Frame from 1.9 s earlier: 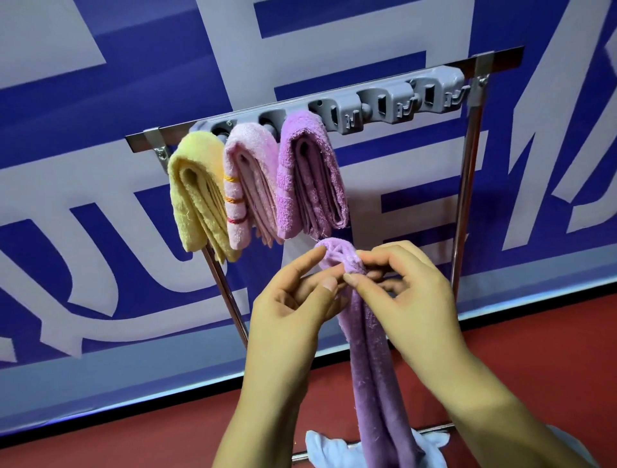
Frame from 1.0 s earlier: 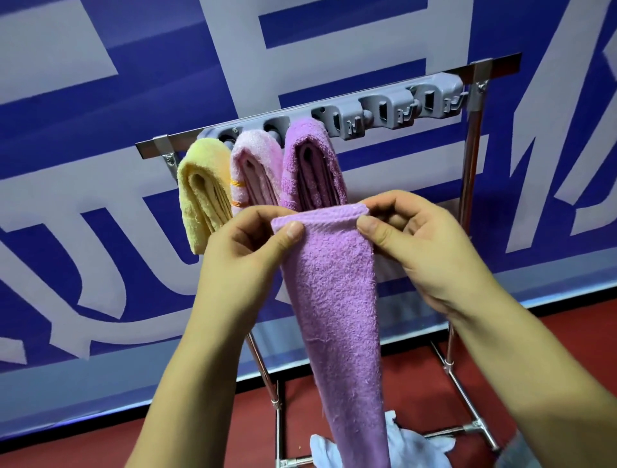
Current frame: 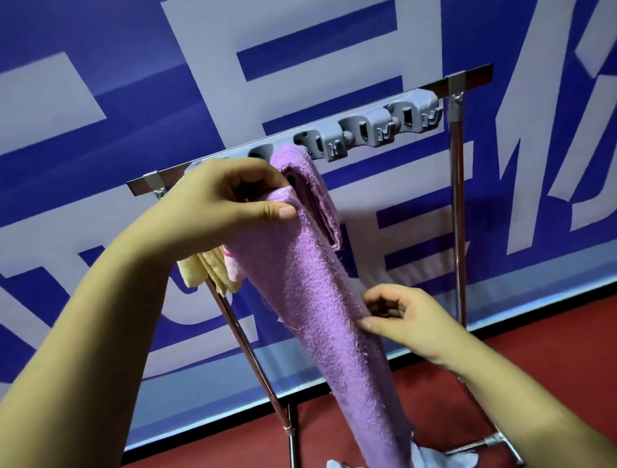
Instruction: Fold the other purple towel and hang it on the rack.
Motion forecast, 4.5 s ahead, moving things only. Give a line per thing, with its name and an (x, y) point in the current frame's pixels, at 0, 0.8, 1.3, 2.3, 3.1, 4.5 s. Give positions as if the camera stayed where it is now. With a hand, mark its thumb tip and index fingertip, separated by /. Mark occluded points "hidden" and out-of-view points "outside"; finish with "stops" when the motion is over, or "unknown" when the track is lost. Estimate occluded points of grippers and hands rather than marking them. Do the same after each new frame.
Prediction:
light purple towel: (333, 323) (323, 312) (318, 301) (322, 318) (333, 355) (347, 366)
left hand: (308, 212)/(298, 195) (279, 172)/(271, 164) (283, 154)/(277, 146) (272, 161)/(269, 158) (307, 234)/(300, 221) (328, 307)/(322, 285)
right hand: (356, 330)/(356, 313) (365, 321)/(350, 321) (341, 334)/(346, 325) (364, 335)/(350, 329) (341, 342)/(328, 338) (352, 279)/(334, 259)

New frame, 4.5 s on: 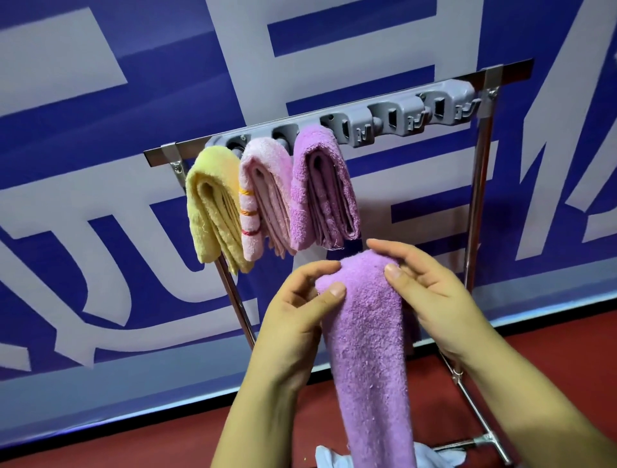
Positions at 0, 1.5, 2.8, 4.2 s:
light purple towel: (369, 352) (365, 352) (355, 353) (365, 338)
left hand: (353, 292)/(348, 269) (336, 285)/(324, 232) (324, 272)/(304, 244) (336, 285)/(308, 230)
right hand: (378, 265)/(362, 243) (396, 302)/(369, 233) (362, 284)/(357, 255) (363, 261)/(359, 225)

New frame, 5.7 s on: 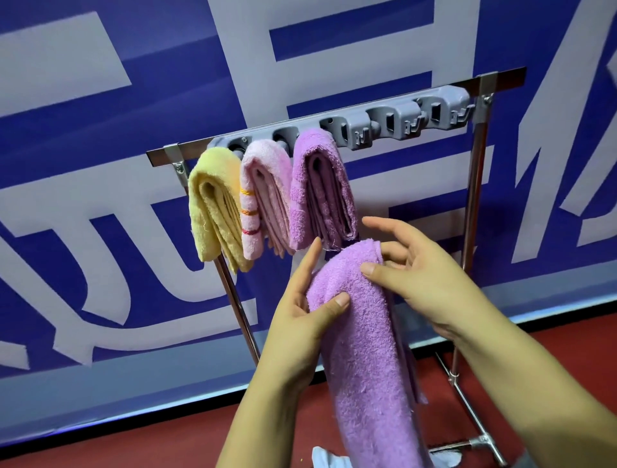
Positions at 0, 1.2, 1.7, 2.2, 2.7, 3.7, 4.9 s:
light purple towel: (368, 352) (369, 345) (362, 353) (363, 342) (353, 328) (370, 296) (412, 239)
left hand: (354, 301)/(330, 242) (350, 284)/(330, 247) (341, 274)/(336, 232) (334, 264)/(314, 235) (327, 268)/(299, 214) (345, 199)/(311, 174) (379, 128)/(372, 119)
right hand: (363, 270)/(358, 220) (364, 257)/(368, 208) (375, 295)/(345, 292) (365, 254)/(337, 254) (352, 261)/(332, 238) (381, 176)/(383, 167) (392, 132)/(412, 129)

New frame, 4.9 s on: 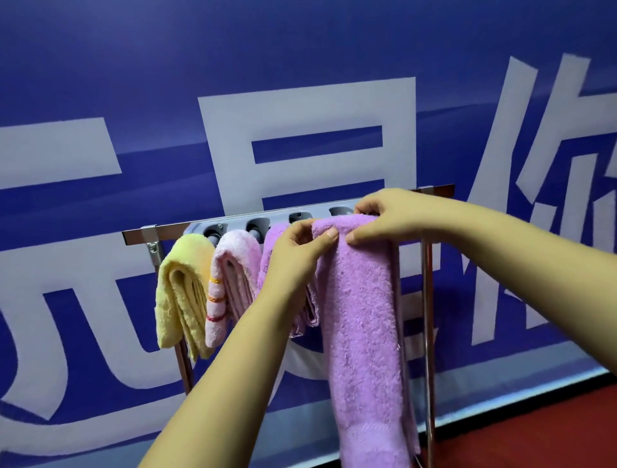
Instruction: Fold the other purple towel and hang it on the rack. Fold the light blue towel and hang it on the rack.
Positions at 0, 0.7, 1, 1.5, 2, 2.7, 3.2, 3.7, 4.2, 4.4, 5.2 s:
light purple towel: (364, 333) (326, 255) (332, 254) (343, 197) (345, 242) (339, 280) (336, 263) hidden hidden hidden (331, 273)
left hand: (335, 232)/(330, 223) (310, 227)/(318, 232) (304, 210)/(311, 218) (346, 225)/(337, 195) (329, 233)/(340, 216) (330, 240)/(341, 218) (357, 329)/(330, 282) outside outside outside outside
right hand: (344, 238)/(360, 237) (295, 187)/(304, 188) (302, 178)/(308, 182) (375, 149)/(372, 158) (415, 219)/(411, 222) (360, 296)/(356, 300) (353, 291)/(352, 286) outside outside outside outside

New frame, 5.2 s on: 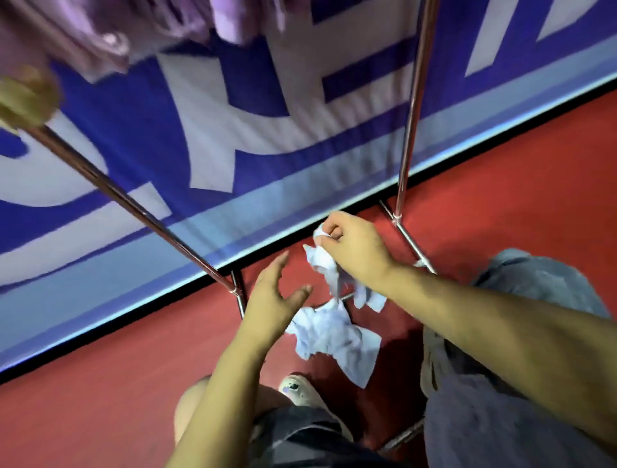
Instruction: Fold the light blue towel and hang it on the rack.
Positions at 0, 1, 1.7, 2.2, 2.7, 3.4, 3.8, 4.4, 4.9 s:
left hand: (311, 288)/(291, 251) (215, 109)/(192, 100) (134, 125)/(123, 126) (201, 31)/outside outside outside (1, 178)/(0, 187) (209, 110)/(210, 117) (204, 89)/(238, 63)
right hand: (319, 237)/(324, 237) (243, 219)/(268, 182) (310, 55)/(300, 65) (163, 34)/(164, 46) (317, 173)/(317, 162) outside outside (223, 100)/(238, 111) (223, 94)/(228, 91)

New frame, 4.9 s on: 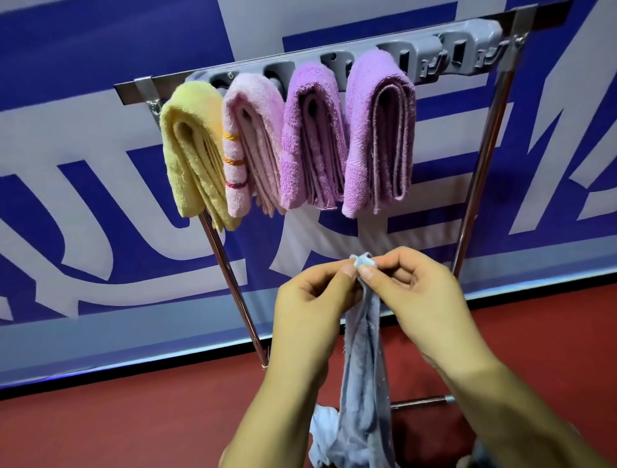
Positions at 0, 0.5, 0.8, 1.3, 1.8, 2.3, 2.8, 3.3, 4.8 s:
light blue towel: (364, 367) (369, 356) (370, 331) (382, 336) (347, 330) (346, 312) (358, 347) (362, 355) (362, 342)
left hand: (354, 268)/(369, 263) (346, 264)/(375, 262) (347, 281)/(354, 269) (331, 335)/(330, 327) (283, 271)/(261, 260) (274, 276)/(263, 259) (312, 271)/(295, 287) (343, 272)/(342, 269) (349, 294)/(340, 254)
right hand: (358, 269)/(362, 270) (354, 275)/(361, 265) (378, 246)/(375, 250) (399, 229)/(393, 236) (417, 222)/(404, 226) (439, 227)/(421, 223) (392, 243)/(387, 245) (354, 263)/(353, 256) (368, 254)/(354, 236)

